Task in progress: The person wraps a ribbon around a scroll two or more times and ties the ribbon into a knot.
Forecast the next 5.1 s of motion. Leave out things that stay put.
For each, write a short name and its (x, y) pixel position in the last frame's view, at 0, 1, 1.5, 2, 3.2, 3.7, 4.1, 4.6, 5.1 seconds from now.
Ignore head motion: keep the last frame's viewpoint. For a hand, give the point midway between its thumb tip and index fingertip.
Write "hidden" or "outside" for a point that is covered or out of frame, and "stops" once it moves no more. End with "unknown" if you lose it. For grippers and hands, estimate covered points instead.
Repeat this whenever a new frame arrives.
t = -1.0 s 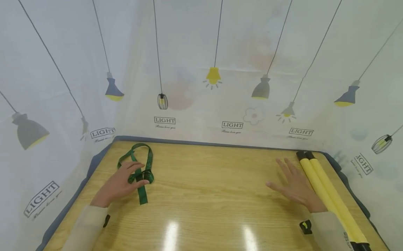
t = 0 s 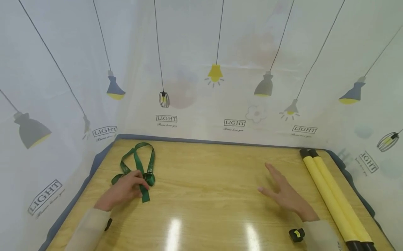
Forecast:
green ribbon: (139, 166) (130, 180) (139, 181) (143, 183) (146, 184) (150, 184) (156, 184) (182, 192) (177, 191)
left hand: (149, 189) (163, 188) (182, 190) (197, 195) (214, 200) (205, 196) (193, 189) (181, 188) (172, 187)

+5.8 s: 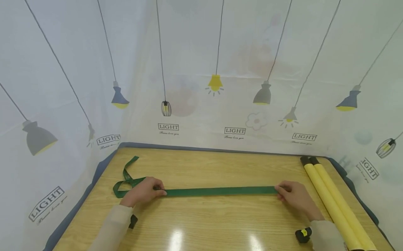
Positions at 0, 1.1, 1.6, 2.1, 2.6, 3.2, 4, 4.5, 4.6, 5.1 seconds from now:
yellow scroll with black end caps: (333, 200) (333, 200) (333, 200) (333, 200) (335, 202) (319, 198) (300, 194) (268, 191) (263, 190) (236, 192)
right hand: (271, 186) (277, 181) (291, 171) (314, 177) (322, 187) unknown

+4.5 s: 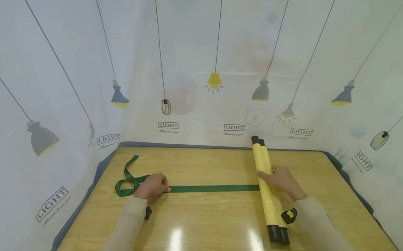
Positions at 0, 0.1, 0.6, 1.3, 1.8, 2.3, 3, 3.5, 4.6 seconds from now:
yellow scroll with black end caps: (268, 185) (263, 185) (237, 187) (217, 192) stops
right hand: (260, 172) (255, 172) (232, 173) (212, 177) (212, 176) (222, 172) (246, 181) (248, 183) (257, 180)

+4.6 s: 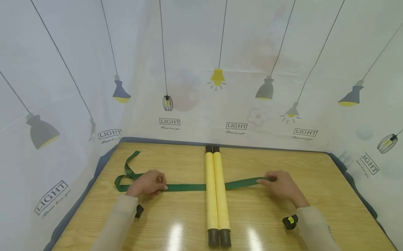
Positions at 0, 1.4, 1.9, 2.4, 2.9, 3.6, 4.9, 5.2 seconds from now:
green ribbon: (183, 188) (201, 190) (203, 189) stops
left hand: (168, 184) (144, 191) (129, 187) (108, 176) (111, 179) (156, 182) (173, 183) (174, 175)
right hand: (259, 180) (315, 168) (328, 170) (333, 174) (332, 177) (288, 176) (259, 182) (260, 175)

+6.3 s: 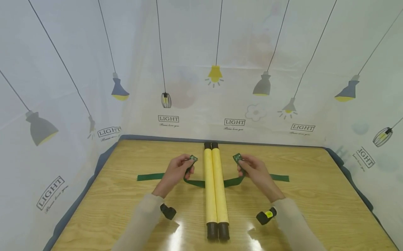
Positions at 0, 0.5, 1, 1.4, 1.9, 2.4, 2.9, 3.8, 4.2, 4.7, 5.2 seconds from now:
green ribbon: (203, 184) (204, 183) (215, 165) (215, 166) (215, 168) (213, 172) (215, 170) (216, 167) (214, 169) (214, 177) (214, 179)
left hand: (196, 159) (207, 164) (215, 168) (215, 170) (214, 163) (213, 176) (209, 167) (193, 159) (183, 158) (170, 164) (162, 176)
right hand: (236, 158) (224, 158) (216, 163) (214, 169) (218, 172) (221, 171) (225, 169) (241, 158) (250, 159) (259, 166) (259, 174)

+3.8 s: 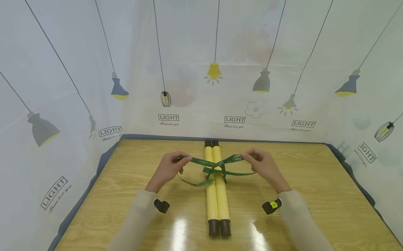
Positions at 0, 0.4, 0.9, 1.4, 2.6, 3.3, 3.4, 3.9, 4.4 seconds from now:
green ribbon: (216, 165) (214, 167) (214, 175) stops
left hand: (193, 157) (183, 156) (171, 163) (163, 175) (135, 180) (156, 177) (162, 178) (183, 182) (192, 183)
right hand: (241, 155) (250, 156) (259, 163) (259, 171) (296, 169) (297, 168) (294, 169) (284, 178) (287, 181)

